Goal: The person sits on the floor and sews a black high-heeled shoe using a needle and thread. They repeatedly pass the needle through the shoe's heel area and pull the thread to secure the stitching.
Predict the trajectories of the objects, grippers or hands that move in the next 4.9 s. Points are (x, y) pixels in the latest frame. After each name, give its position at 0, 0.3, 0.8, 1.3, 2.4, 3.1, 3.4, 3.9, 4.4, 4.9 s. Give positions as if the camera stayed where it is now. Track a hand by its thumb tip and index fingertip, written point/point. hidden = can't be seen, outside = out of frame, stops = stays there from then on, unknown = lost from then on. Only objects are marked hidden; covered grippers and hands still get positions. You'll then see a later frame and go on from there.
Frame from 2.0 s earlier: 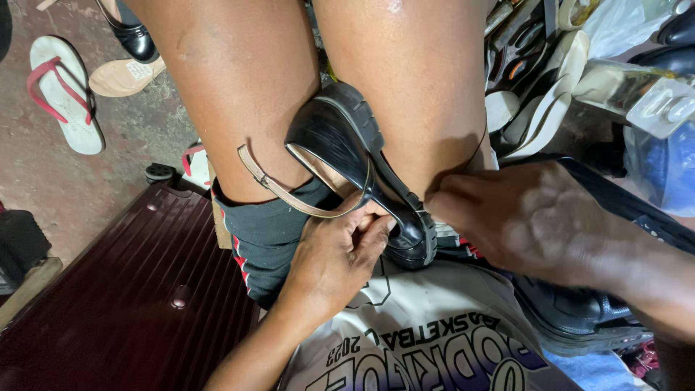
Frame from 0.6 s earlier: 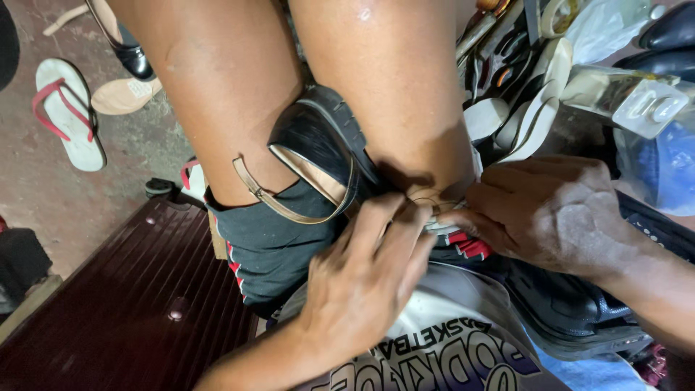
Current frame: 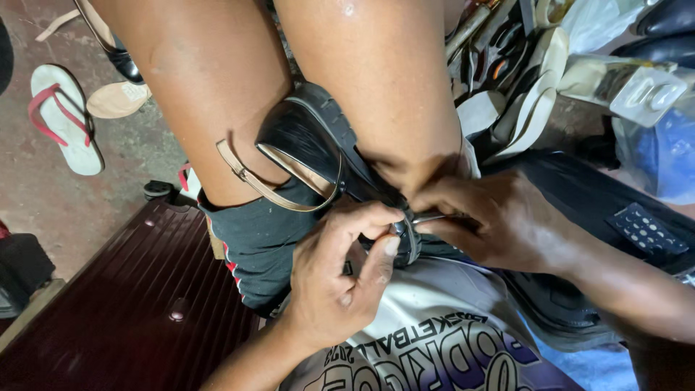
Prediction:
sewing needle with handle (awl): (432, 218) (488, 222) hidden hidden (420, 211) (410, 199) (401, 195) (402, 193) (456, 188) (459, 167)
dark sewing thread: (408, 218) (448, 197) (423, 245) (426, 163) (445, 145) (448, 140) (448, 137) (446, 142) (430, 200) (444, 124)
left hand: (391, 241)/(389, 211) (401, 247)/(420, 186) (425, 254)/(407, 146) (420, 249)/(401, 149) (239, 245)/(225, 264) (369, 222)/(352, 215) (355, 224)/(340, 199) (338, 218)/(340, 199) (324, 244)/(342, 240) (372, 219)/(337, 236)
right hand: (423, 230)/(421, 203) (467, 239)/(465, 241) (525, 129)/(524, 125) (459, 220)/(446, 187) (381, 242)/(390, 175) (402, 271)/(402, 175) (388, 256)/(398, 182) (386, 254)/(400, 181) (447, 204)/(453, 201) (445, 188)/(446, 214)

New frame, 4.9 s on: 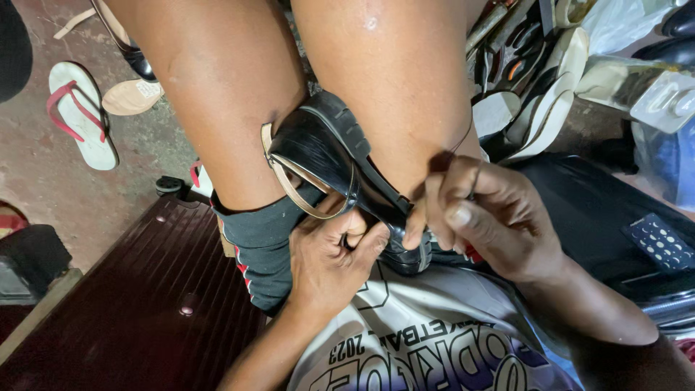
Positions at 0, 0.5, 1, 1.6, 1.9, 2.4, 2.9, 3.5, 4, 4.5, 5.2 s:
black ankle-strap shoe: (353, 179) (351, 176) (351, 184) (337, 193) (344, 189) (351, 186) (353, 189) (342, 190) (338, 196) (337, 198) (350, 193)
sewing needle with handle (awl): (474, 185) hidden hidden (403, 230) (400, 230) (411, 207) (413, 215) (399, 216) (401, 225) stops
dark sewing thread: (460, 143) (458, 123) (449, 149) (438, 182) (438, 182) (438, 182) (438, 182) (438, 182) hidden hidden hidden
left hand: (384, 226)/(350, 242) (377, 218)/(343, 244) (386, 225)/(378, 213) (370, 243)/(359, 240) (373, 239)/(369, 225) (387, 230)/(372, 235) (392, 234)/(374, 236) (378, 230)/(364, 232) (370, 244)/(354, 248) (358, 261)/(355, 233) (389, 253)/(364, 222)
right hand: (459, 205)/(459, 230) (436, 169)/(451, 197) (533, 195)/(466, 197) (452, 249)/(422, 227) (449, 253)/(409, 223) (472, 260)/(425, 205) (451, 248)/(426, 204) (440, 227)/(396, 207) (452, 226)/(421, 216) (443, 227)/(408, 217) (431, 225)/(424, 220)

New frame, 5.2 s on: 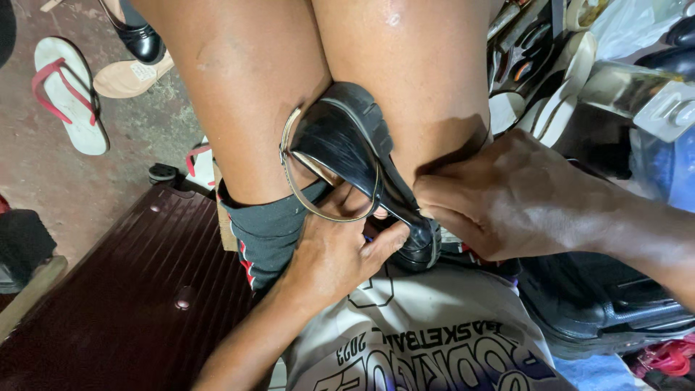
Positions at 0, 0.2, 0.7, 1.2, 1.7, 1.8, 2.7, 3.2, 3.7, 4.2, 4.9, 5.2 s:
black ankle-strap shoe: (367, 174) (373, 169) (376, 167) (371, 168) (371, 168) (371, 169) (377, 163) (372, 166) (363, 160) (362, 161) (373, 167) (366, 164)
sewing needle with handle (awl): (420, 210) (428, 204) (437, 198) (432, 197) (429, 197) (428, 198) (436, 191) (505, 161) (465, 199) (438, 201) (446, 207) (529, 211)
dark sewing thread: hidden hidden hidden (433, 206) hidden hidden hidden (456, 180) (465, 194) (448, 204) (453, 211) (509, 196)
left hand: (406, 233)/(383, 201) (404, 232)/(380, 200) (246, 247)/(243, 246) (375, 243)/(371, 233) (375, 208)/(376, 198) (379, 209)/(378, 198) (403, 214)/(399, 210) (397, 241)/(391, 221) (452, 219)/(447, 193) (429, 212)/(427, 196) (420, 227)/(430, 199) (431, 242)/(464, 179)
right hand: (449, 206)/(442, 201) (449, 201)/(456, 198) (464, 204)/(446, 194) (456, 201)/(443, 194) (447, 216)/(445, 198) (446, 215)/(445, 198) (458, 196)/(477, 186) (499, 165)/(521, 165) (478, 203)/(483, 179) (452, 206)/(466, 190) (450, 216)/(454, 200) (490, 232)/(493, 237)

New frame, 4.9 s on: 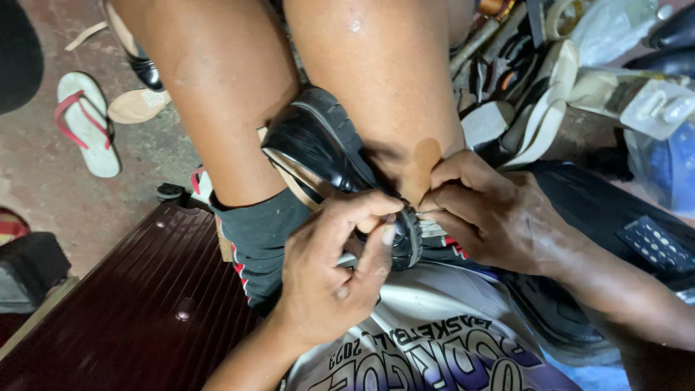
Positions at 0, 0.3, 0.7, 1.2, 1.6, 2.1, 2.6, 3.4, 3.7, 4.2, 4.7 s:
sewing needle with handle (awl): (426, 212) (496, 208) (444, 215) (442, 214) (440, 213) (438, 212) (429, 211) (416, 209) (412, 209) (443, 200) (482, 189)
dark sewing thread: (413, 209) (461, 186) (453, 151) (444, 134) (426, 114) (412, 115) (418, 119) (413, 120) (441, 109) (432, 162) (433, 179)
left hand: (390, 228)/(393, 199) (405, 244)/(425, 178) (417, 243)/(406, 143) (423, 247)/(403, 141) (413, 243)/(399, 153) (376, 225)/(358, 211) (258, 235)/(243, 269) (379, 220)/(360, 227) (370, 218)/(343, 239) (350, 214)/(323, 248) (376, 223)/(353, 193)
right hand: (430, 221)/(433, 205) (462, 232)/(464, 236) (405, 232)/(409, 219) (617, 77)/(624, 72) (450, 221)/(433, 184) (396, 248)/(406, 176) (384, 239)/(394, 179) (444, 237)/(440, 138) (416, 250)/(409, 189) (469, 204)/(473, 142) (459, 189)/(461, 209)

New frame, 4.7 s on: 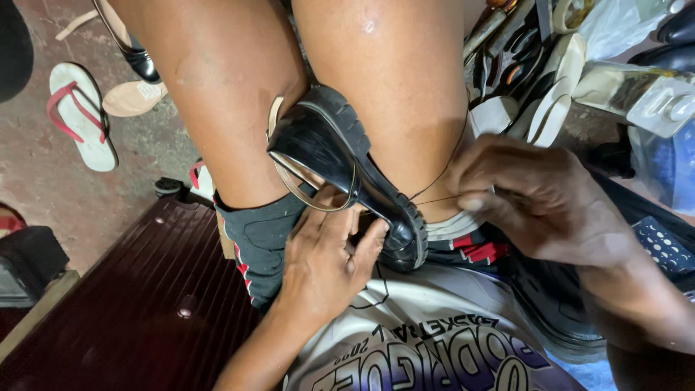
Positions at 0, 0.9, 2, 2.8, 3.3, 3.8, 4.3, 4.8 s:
sewing needle with handle (awl): (491, 190) hidden (400, 213) (401, 204) (403, 198) (394, 191) (403, 203) (399, 205)
dark sewing thread: (440, 179) (462, 121) (458, 155) (458, 155) (458, 155) (458, 155) hidden hidden
left hand: (382, 224)/(360, 194) (372, 218)/(365, 210) (370, 218)/(357, 221) (375, 215)/(362, 213) (382, 215)/(361, 222) (379, 208)/(362, 210) (374, 218)/(368, 204) (379, 239)/(355, 221)
right hand: (467, 191)/(469, 210) (438, 168)/(461, 202) (446, 231)/(412, 209) (442, 233)/(408, 197) (441, 231)/(418, 194) (429, 215)/(419, 193) (455, 204)/(416, 197) (433, 205)/(407, 197)

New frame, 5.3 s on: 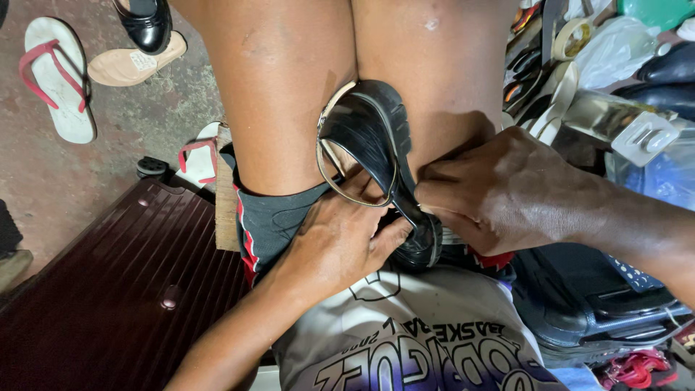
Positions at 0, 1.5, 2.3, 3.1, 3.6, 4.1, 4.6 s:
sewing needle with handle (awl): (420, 205) (430, 200) hidden (488, 191) hidden hidden hidden
dark sewing thread: hidden hidden hidden (459, 190) (447, 217) (490, 205) (466, 175)
left hand: (406, 226)/(397, 197) (375, 212)/(380, 193) (396, 213)/(392, 202) (443, 257)/(436, 233) (431, 227)/(437, 213) (452, 252)/(474, 174) (450, 252)/(449, 155)
right hand: (447, 215)/(433, 196) (458, 210)/(445, 200) (457, 213)/(447, 191) (489, 202)/(502, 192) (445, 249)/(448, 201) (483, 254)/(485, 253) (642, 56)/(652, 34)

